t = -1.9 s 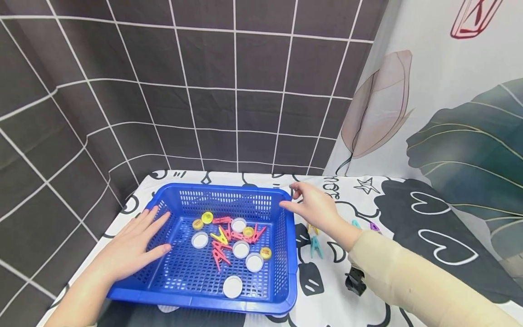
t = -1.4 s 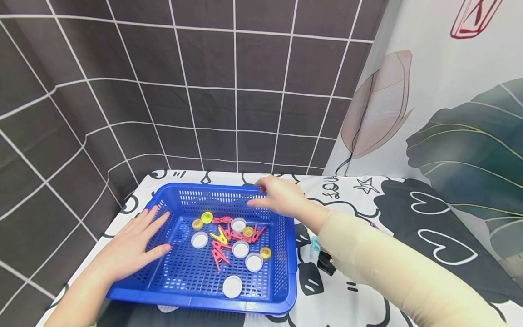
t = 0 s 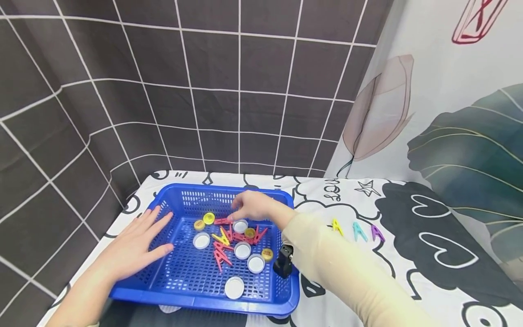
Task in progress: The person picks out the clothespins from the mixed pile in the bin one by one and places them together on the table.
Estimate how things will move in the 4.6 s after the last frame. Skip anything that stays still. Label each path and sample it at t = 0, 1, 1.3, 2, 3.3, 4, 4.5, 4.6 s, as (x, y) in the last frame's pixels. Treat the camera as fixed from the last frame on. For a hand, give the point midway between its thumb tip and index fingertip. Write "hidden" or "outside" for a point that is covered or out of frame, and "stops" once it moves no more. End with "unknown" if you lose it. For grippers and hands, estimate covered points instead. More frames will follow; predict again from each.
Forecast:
red clothespin: (239, 237) hidden hidden (226, 242) (235, 226) (266, 218) (291, 216) (296, 217)
right hand: (233, 215) (236, 239) (232, 236) (224, 238) (244, 227) (276, 224) (301, 224) (306, 226)

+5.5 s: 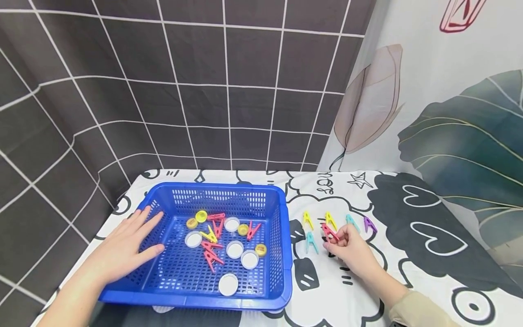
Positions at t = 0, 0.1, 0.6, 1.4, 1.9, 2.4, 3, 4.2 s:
red clothespin: (330, 234) (332, 235) (336, 240) (335, 241) stops
right hand: (335, 243) (337, 244) (342, 249) (339, 253) (338, 236) (309, 214) (281, 203) (249, 218)

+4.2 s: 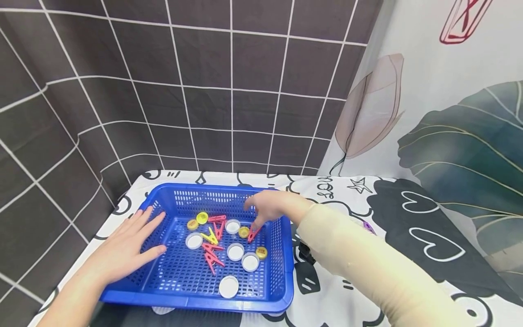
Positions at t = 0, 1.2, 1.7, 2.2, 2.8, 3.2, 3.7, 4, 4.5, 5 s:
red clothespin: (253, 235) (251, 234) (246, 235) (238, 228) (252, 219) (265, 216) (288, 216) (301, 218) (333, 226) (350, 233)
right hand: (250, 220) (254, 235) (253, 233) (245, 231) (259, 223) (273, 221) (296, 220) (311, 223) (341, 233) (355, 241)

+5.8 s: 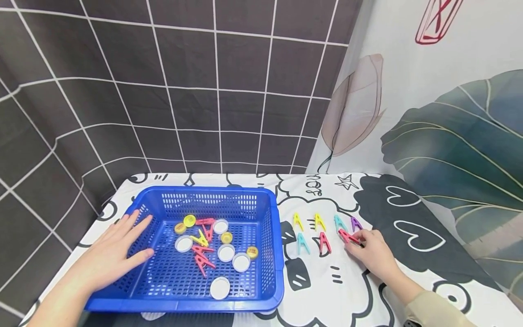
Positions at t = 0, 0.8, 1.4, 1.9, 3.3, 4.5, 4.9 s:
right hand: (354, 246) (350, 251) (353, 240) (352, 230) (283, 208) (233, 221) (219, 220)

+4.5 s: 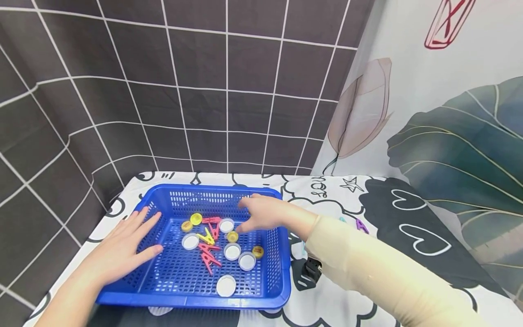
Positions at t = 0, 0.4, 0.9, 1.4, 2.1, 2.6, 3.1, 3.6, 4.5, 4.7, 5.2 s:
red clothespin: (210, 262) (210, 262) (210, 262) (210, 262) (209, 262) (210, 260) (205, 258) (205, 251) (216, 228) (223, 226) (244, 219)
right hand: (240, 220) (226, 219) (214, 222) (206, 235) (210, 264) (214, 265) (210, 262) (210, 253) (219, 231) (225, 229) (247, 222)

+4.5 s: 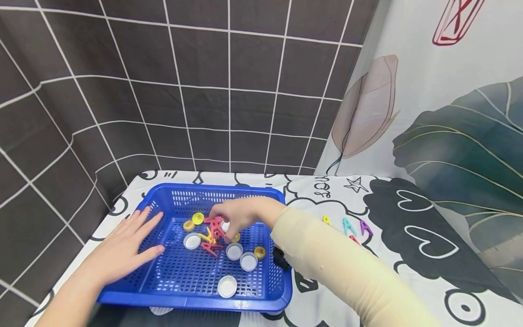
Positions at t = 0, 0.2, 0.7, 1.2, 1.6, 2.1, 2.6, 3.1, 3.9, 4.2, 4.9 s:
red clothespin: (217, 229) (224, 226) (246, 220) (271, 214) (285, 212) (317, 208) (345, 213) (363, 219) (373, 232) (372, 236) (374, 244)
right hand: (220, 232) (227, 229) (248, 222) (275, 216) (289, 214) (322, 212) (349, 217) (368, 222) (378, 236) (378, 241) (380, 249)

